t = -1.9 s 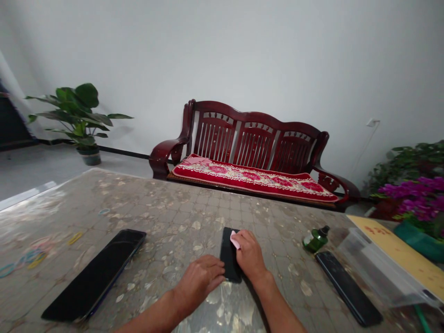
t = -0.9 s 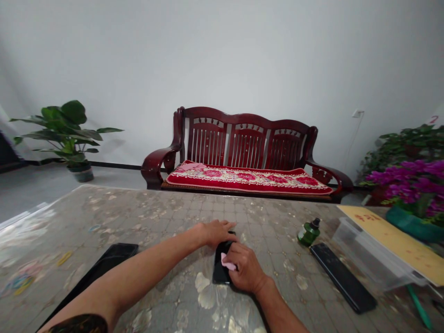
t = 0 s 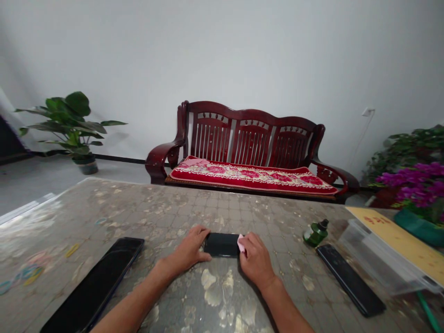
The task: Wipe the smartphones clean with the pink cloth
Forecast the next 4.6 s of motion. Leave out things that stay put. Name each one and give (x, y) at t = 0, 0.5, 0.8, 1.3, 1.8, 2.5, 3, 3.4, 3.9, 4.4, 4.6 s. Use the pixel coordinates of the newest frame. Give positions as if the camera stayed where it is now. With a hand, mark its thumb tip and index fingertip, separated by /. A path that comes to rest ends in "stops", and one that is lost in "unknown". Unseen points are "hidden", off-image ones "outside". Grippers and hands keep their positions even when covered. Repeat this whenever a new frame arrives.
blue-backed smartphone: (223, 245) (225, 244) (227, 245) (231, 245) stops
pink cloth: (241, 243) (238, 239) (241, 237) (242, 236) (245, 240) (235, 253) (252, 239) (252, 245) (248, 246) (243, 244) (242, 243)
left hand: (208, 258)/(214, 234) (213, 257)/(214, 235) (215, 256)/(216, 235) stops
right hand: (244, 248)/(237, 247) (242, 245)/(235, 244) (245, 243)/(237, 242) (246, 240)/(239, 240) (249, 247)/(240, 245) (244, 262)/(232, 258) (258, 245)/(247, 239) (258, 248)/(250, 248) (254, 252)/(244, 251) (249, 252)/(239, 249) (247, 250)/(239, 247)

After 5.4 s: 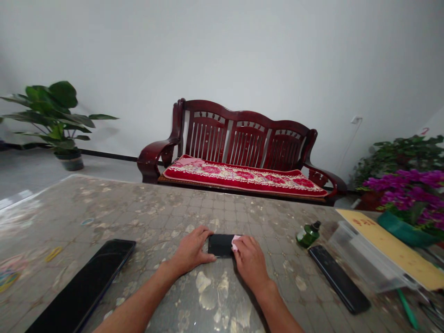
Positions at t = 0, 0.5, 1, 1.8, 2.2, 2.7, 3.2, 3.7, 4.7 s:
pink cloth: (235, 242) (237, 242) (236, 241) (220, 247) (222, 247) (223, 248) (230, 249) (242, 240) (230, 242)
right hand: (237, 248)/(231, 246) (238, 246)/(232, 244) (236, 246)/(231, 242) (224, 254)/(216, 247) (226, 254)/(219, 246) (229, 255)/(219, 249) (232, 257)/(226, 253) (243, 246)/(237, 242) (233, 249)/(225, 242)

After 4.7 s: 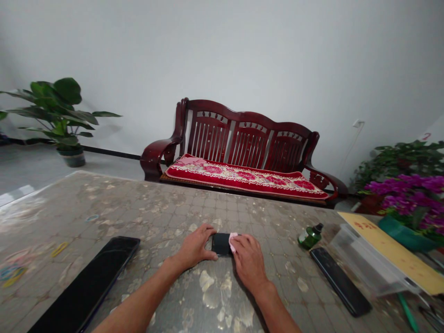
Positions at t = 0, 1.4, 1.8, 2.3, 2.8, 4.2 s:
pink cloth: (232, 241) (218, 241) (236, 241) (245, 242) (245, 243) (232, 251)
right hand: (236, 249)/(228, 242) (219, 246)/(214, 246) (239, 245)/(233, 244) (249, 248)/(241, 244) (246, 248)/(240, 246) (235, 259)/(228, 254)

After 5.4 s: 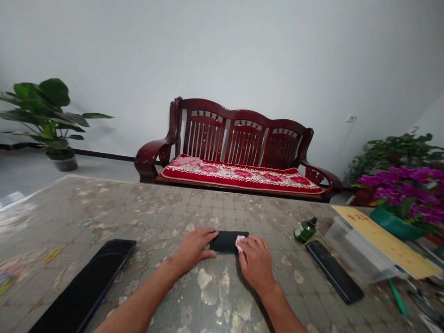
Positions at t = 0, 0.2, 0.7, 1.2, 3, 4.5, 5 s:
blue-backed smartphone: (229, 242) (229, 242) (229, 242) (226, 238) (223, 234) (214, 236) (215, 236)
pink cloth: (240, 243) (246, 239) (245, 235) (241, 232) (236, 244) (234, 247) (232, 249)
left hand: (213, 254)/(218, 235) (214, 254)/(219, 236) (217, 244)/(215, 243) (212, 237)/(214, 236) (209, 216)/(219, 218) (206, 222)/(218, 218) (206, 222)/(218, 217)
right hand: (243, 250)/(235, 245) (248, 244)/(241, 238) (248, 237)/(241, 233) (244, 232)/(239, 230) (240, 245)/(233, 236) (239, 251)/(231, 242) (237, 253)/(230, 243)

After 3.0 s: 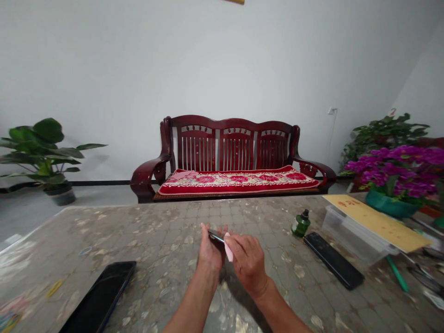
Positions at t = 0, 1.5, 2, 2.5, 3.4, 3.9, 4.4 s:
blue-backed smartphone: (220, 240) (213, 244) (212, 244) (215, 244) (222, 248) (218, 248) (219, 250)
pink cloth: (228, 247) (227, 250) (226, 252) (219, 257) (235, 237) (222, 251) (220, 256)
left hand: (204, 225)/(214, 225) (204, 232)/(214, 226) (202, 231)/(214, 224) (202, 231)/(213, 224) (219, 225)/(234, 220) (213, 222)/(222, 217) (213, 224)/(224, 218)
right hand: (232, 247)/(225, 239) (233, 254)/(224, 246) (231, 255)/(223, 247) (227, 260)/(218, 253) (242, 245)/(232, 233) (229, 258)/(217, 250) (226, 265)/(215, 257)

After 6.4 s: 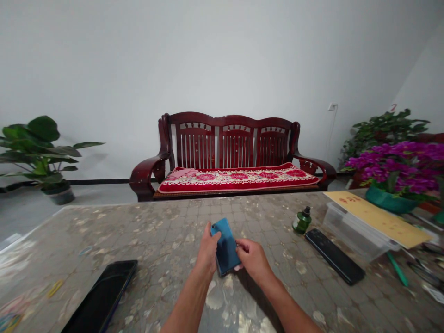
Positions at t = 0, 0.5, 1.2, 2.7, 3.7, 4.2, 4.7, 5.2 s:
pink cloth: (234, 264) (240, 267) (248, 272) (225, 240) (219, 236) (216, 236) (216, 238) (226, 228)

